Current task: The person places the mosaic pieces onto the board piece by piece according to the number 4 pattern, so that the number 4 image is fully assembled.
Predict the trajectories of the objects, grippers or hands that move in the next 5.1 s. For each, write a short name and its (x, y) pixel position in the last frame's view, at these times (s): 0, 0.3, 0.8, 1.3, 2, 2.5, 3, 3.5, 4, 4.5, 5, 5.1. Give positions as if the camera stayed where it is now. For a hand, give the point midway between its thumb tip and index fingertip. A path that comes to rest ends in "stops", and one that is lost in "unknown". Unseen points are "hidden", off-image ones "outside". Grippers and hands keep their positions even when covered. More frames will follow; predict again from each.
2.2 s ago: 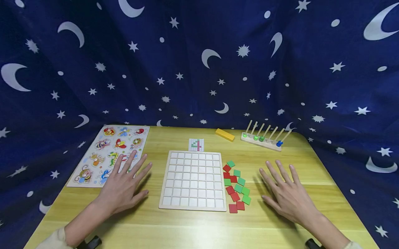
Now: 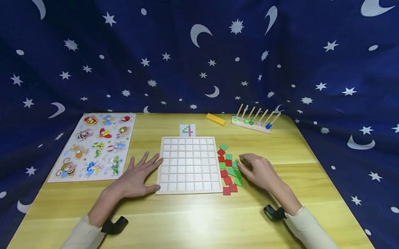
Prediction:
green square mosaic tile: (224, 147) (224, 147) (224, 147) hidden hidden hidden (223, 142) (221, 140) (206, 139) (196, 141) stops
right hand: (244, 161) (235, 151) (228, 147) (226, 146) (227, 146) (226, 142) (228, 143) (224, 141) (209, 140) (200, 142) stops

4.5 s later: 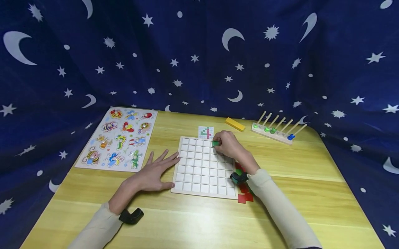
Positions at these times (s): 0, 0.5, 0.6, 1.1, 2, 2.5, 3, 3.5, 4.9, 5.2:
green square mosaic tile: hidden hidden hidden hidden (246, 162) (246, 162) (248, 159) (248, 157) (247, 153) (237, 150)
right hand: (218, 145) (217, 145) (216, 145) (219, 142) (253, 158) (250, 161) (251, 160) (252, 157) (249, 155) (239, 152)

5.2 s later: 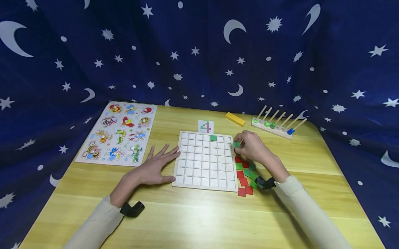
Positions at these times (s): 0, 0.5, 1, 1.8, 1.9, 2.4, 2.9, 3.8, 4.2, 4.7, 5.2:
green square mosaic tile: (237, 145) (220, 143) (206, 142) stops
green square mosaic tile: (254, 185) (254, 185) (254, 185) (254, 185) (254, 185) (254, 185) (254, 185) (254, 185) (256, 183) (261, 183) (257, 172)
right hand: (240, 147) (222, 145) (210, 144) (211, 143) (211, 143) (210, 145) (231, 147) (259, 175) (261, 189) (267, 187) (262, 175)

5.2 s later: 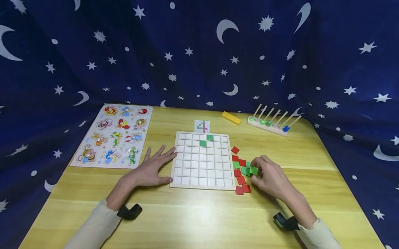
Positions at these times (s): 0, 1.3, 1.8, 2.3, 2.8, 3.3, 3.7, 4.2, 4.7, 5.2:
green square mosaic tile: (254, 170) (210, 153) (199, 151) (195, 149) stops
green square mosaic tile: (251, 173) (251, 173) (251, 173) (251, 173) hidden hidden hidden (251, 173) (244, 166) (220, 160)
right hand: (258, 173) (212, 155) (202, 153) (198, 152) (198, 151) (233, 150) (251, 167) (255, 176) (247, 168) (222, 162)

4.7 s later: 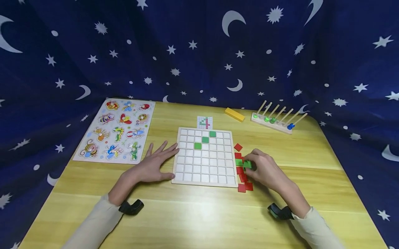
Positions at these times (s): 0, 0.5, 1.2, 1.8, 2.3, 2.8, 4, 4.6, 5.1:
green square mosaic tile: (247, 165) (223, 158) (200, 155) (189, 153) stops
right hand: (250, 167) (225, 160) (201, 156) (191, 155) (193, 156) (228, 154) (245, 165) stops

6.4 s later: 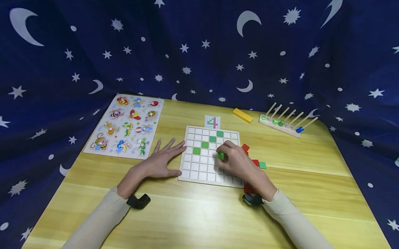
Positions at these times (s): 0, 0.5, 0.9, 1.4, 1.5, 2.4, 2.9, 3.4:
green square mosaic tile: (221, 156) (209, 158) (206, 158) stops
right hand: (222, 158) (210, 160) (206, 161) (204, 161) (205, 161) (214, 159) (253, 159) (269, 167)

